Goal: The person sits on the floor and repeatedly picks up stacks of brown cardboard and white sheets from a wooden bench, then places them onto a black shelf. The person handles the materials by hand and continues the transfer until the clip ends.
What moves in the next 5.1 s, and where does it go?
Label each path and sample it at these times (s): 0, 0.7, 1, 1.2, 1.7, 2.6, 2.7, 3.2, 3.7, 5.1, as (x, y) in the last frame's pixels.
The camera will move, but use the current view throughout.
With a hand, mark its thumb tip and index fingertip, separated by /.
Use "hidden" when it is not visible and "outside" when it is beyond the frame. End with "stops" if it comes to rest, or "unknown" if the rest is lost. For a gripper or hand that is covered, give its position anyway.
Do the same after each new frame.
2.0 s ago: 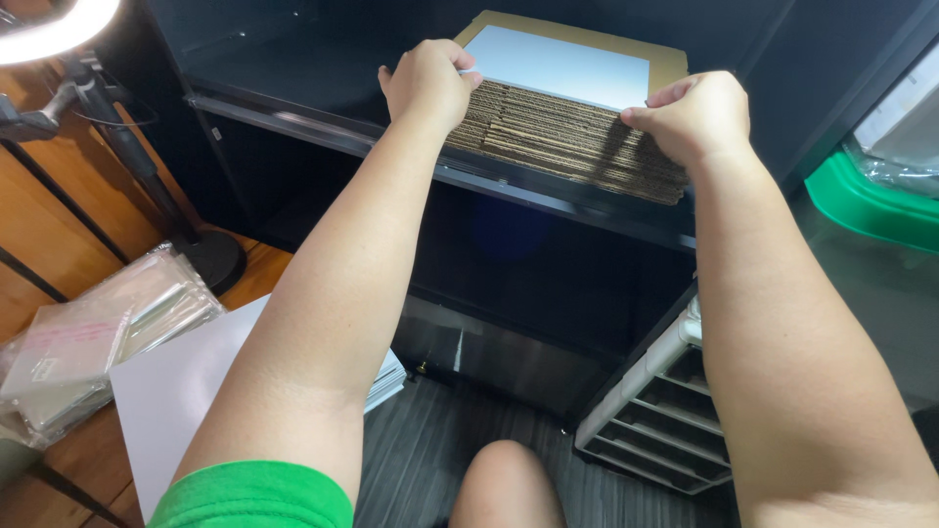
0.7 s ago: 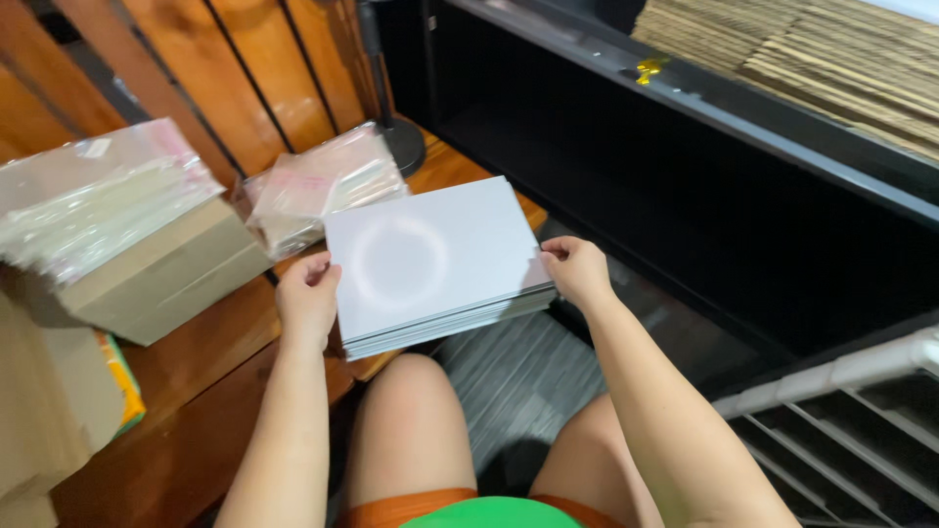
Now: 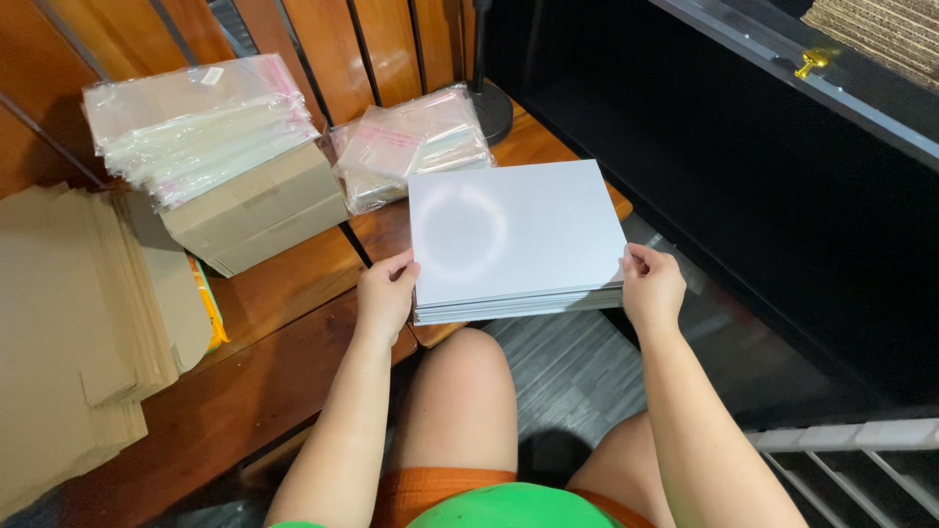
large glossy white sheet: (514, 232) (515, 228) (515, 223) (521, 220) (526, 219) (521, 228) (520, 227) (518, 221) (523, 206) outside
left hand: (417, 264)/(412, 252) (422, 255)/(410, 247) (434, 248)/(411, 237) (436, 249)/(405, 226) (440, 245)/(416, 220) (439, 256)/(416, 233) (436, 251)/(414, 228) (425, 238)/(408, 222) (420, 227)/(408, 206) outside
right hand: (630, 261)/(634, 249) (628, 260)/(633, 249) (613, 260)/(625, 242) (526, 275)/(526, 268) (511, 277)/(505, 281) (628, 248)/(629, 247) (626, 248)/(628, 247) (612, 256)/(615, 256) (623, 250)/(627, 229) outside

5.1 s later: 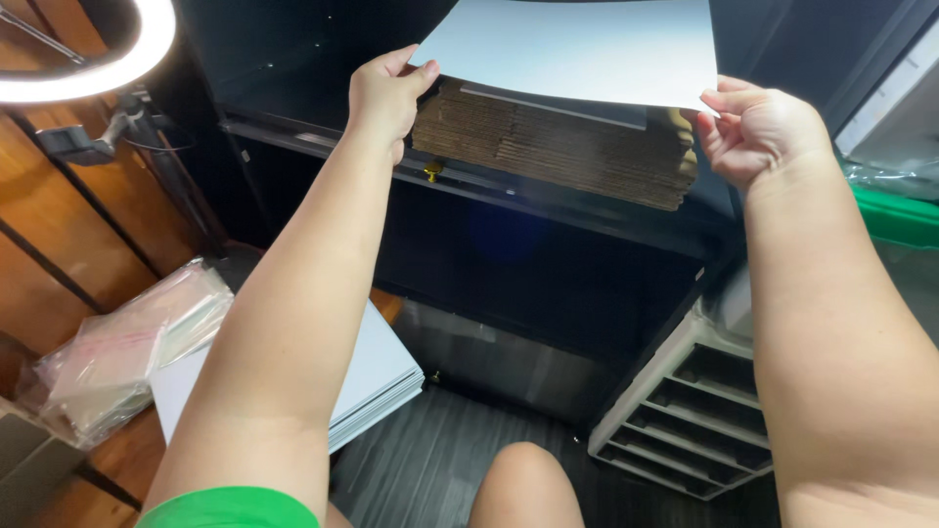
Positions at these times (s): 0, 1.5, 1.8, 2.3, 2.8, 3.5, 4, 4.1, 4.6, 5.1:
large glossy white sheet: (575, 44) (576, 83) (575, 83) (579, 98) stops
large glossy white sheet: (359, 364) (359, 364) (359, 364) (359, 364) (359, 364) (359, 364) (245, 390) (243, 392) (218, 399) (215, 398)
left hand: (436, 64)/(416, 46) (459, 81)/(444, 75) (456, 82)/(440, 76) (396, 223)/(391, 210) (191, 423)/(182, 414) (174, 474)/(165, 458) (163, 475)/(164, 456) (164, 475)/(163, 458) (154, 457)/(146, 451) (187, 460)/(149, 440)
right hand: (706, 99)/(715, 77) (683, 117)/(692, 117) (686, 114)/(701, 109) (527, 198)/(533, 172) (394, 337)/(394, 323) (393, 365)/(402, 351) (394, 363)/(403, 350) (394, 364)/(404, 350) (297, 429)/(301, 419) (247, 462)/(249, 463)

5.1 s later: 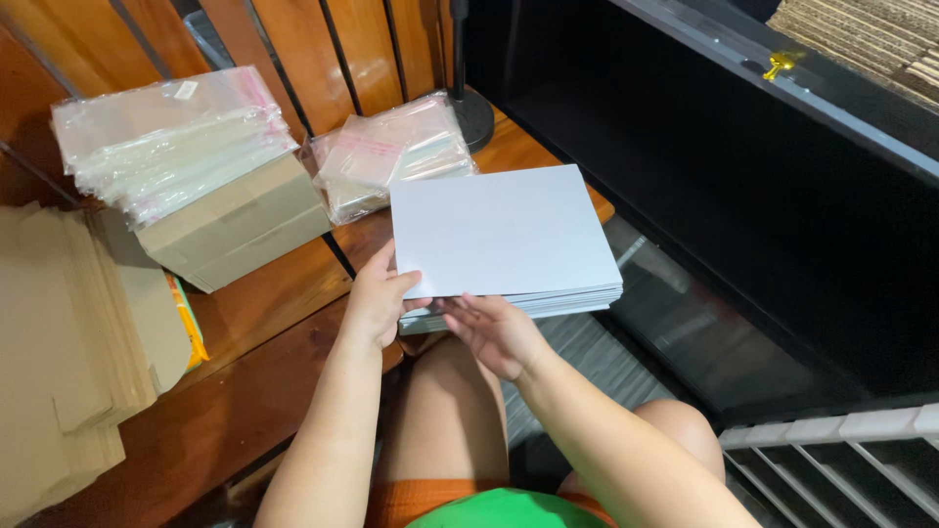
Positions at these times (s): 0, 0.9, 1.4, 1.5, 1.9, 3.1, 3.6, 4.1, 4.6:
large glossy white sheet: hidden (525, 247) (566, 238) (571, 235) (567, 231) (759, 194) (827, 47) outside outside
left hand: (423, 272)/(394, 242) (419, 276)/(394, 236) (450, 260)/(432, 221) (451, 256)/(432, 220) (452, 257)/(433, 226) (420, 230)/(406, 181) (646, 118)/(657, 22) outside outside
right hand: (462, 296)/(461, 297) (603, 252)/(607, 250) (631, 258)/(634, 256) (632, 261)/(634, 260) (627, 264)/(631, 263) (677, 230)/(675, 210) outside outside outside

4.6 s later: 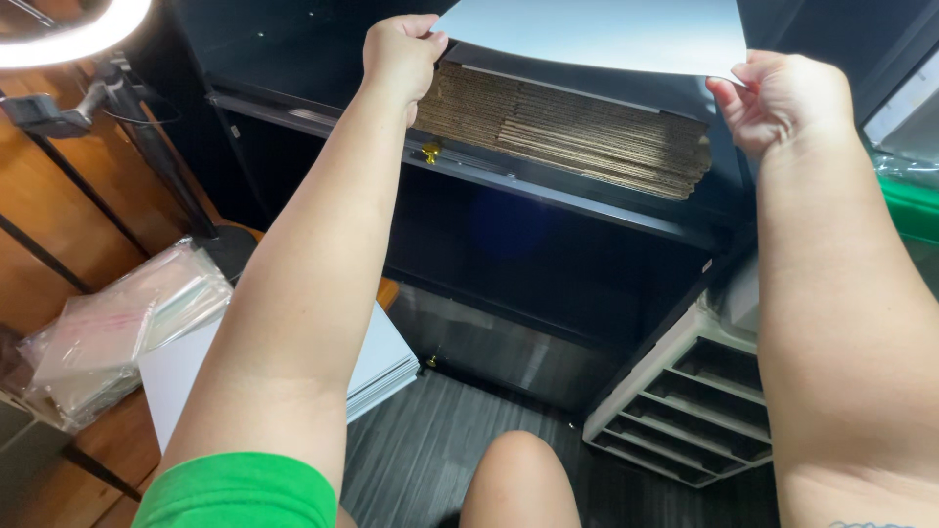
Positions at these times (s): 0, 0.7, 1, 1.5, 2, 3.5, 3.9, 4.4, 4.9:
large glossy white sheet: (594, 21) (599, 44) (596, 48) (589, 58) (584, 64) (583, 62) (583, 62) (587, 74) (587, 74)
left hand: (445, 38)/(434, 17) (451, 54)/(444, 42) (452, 57)/(445, 45) (454, 62)/(444, 54) (453, 63)/(444, 58) (456, 60)/(445, 58) (455, 61)/(446, 61) (426, 65)/(415, 54) (298, 308)/(294, 298)
right hand: (738, 72)/(745, 49) (731, 77)/(735, 56) (730, 85)/(734, 63) (718, 83)/(725, 74) (704, 111)/(714, 102) (694, 123)/(711, 105) (692, 121)/(711, 114) (695, 106)/(692, 99) (439, 283)/(434, 273)

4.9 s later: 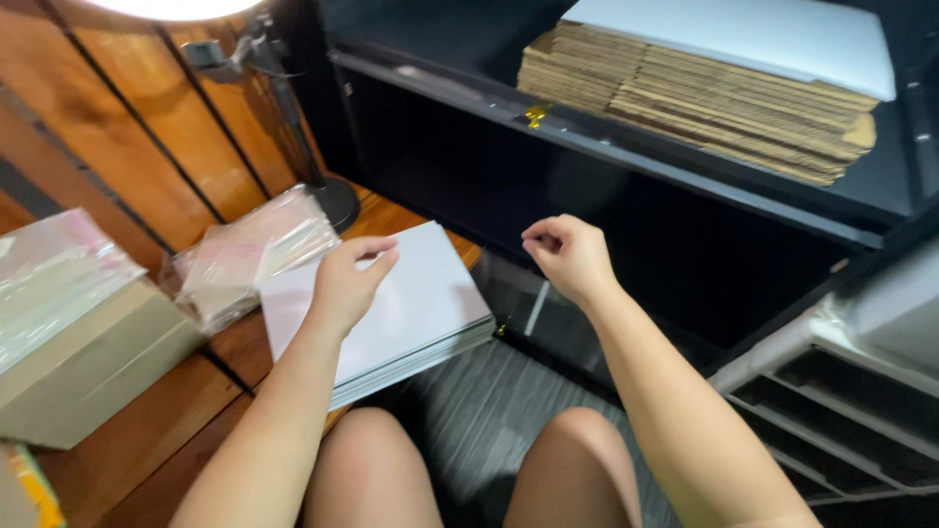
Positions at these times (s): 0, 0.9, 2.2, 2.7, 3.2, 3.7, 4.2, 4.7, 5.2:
left hand: (398, 252)/(394, 243) (277, 364)/(274, 349) (275, 367)/(276, 350) (276, 365)/(275, 350) (277, 359)/(272, 348) (271, 345)/(270, 333) (285, 347)/(254, 331) (289, 351)/(262, 330) (293, 355)/(266, 333)
right hand: (530, 245)/(527, 235) (440, 299)/(432, 293) (443, 298)/(435, 293) (444, 299)/(436, 293) (444, 298)/(436, 291) (444, 298)/(436, 292) (409, 321)/(405, 312) (369, 348)/(371, 350) (480, 284)/(481, 284)

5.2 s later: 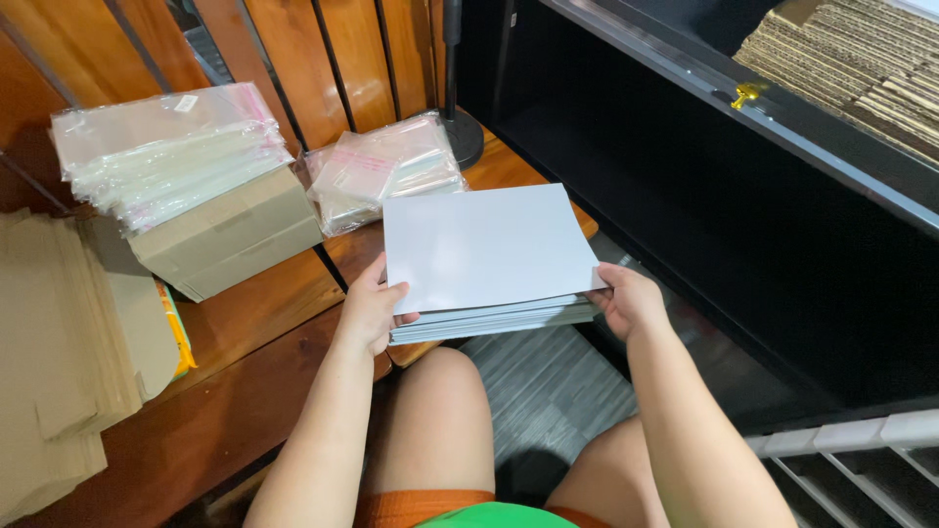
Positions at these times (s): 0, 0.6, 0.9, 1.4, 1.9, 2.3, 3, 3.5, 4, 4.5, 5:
large glossy white sheet: (489, 246) (489, 250) (488, 248) (488, 248) (490, 244) (494, 233) (711, 64) outside outside outside outside
left hand: (409, 282)/(384, 254) (413, 288)/(387, 256) (416, 287)/(389, 256) (418, 287)/(388, 255) (418, 284)/(389, 251) (407, 274)/(383, 238) (570, 120)/(527, 26) outside outside outside outside
right hand: (598, 263)/(595, 263) (590, 270)/(594, 271) (590, 268)/(594, 268) (587, 271)/(590, 271) (589, 269)/(591, 255) (596, 266)/(598, 247) (938, 159)/outside outside outside outside outside

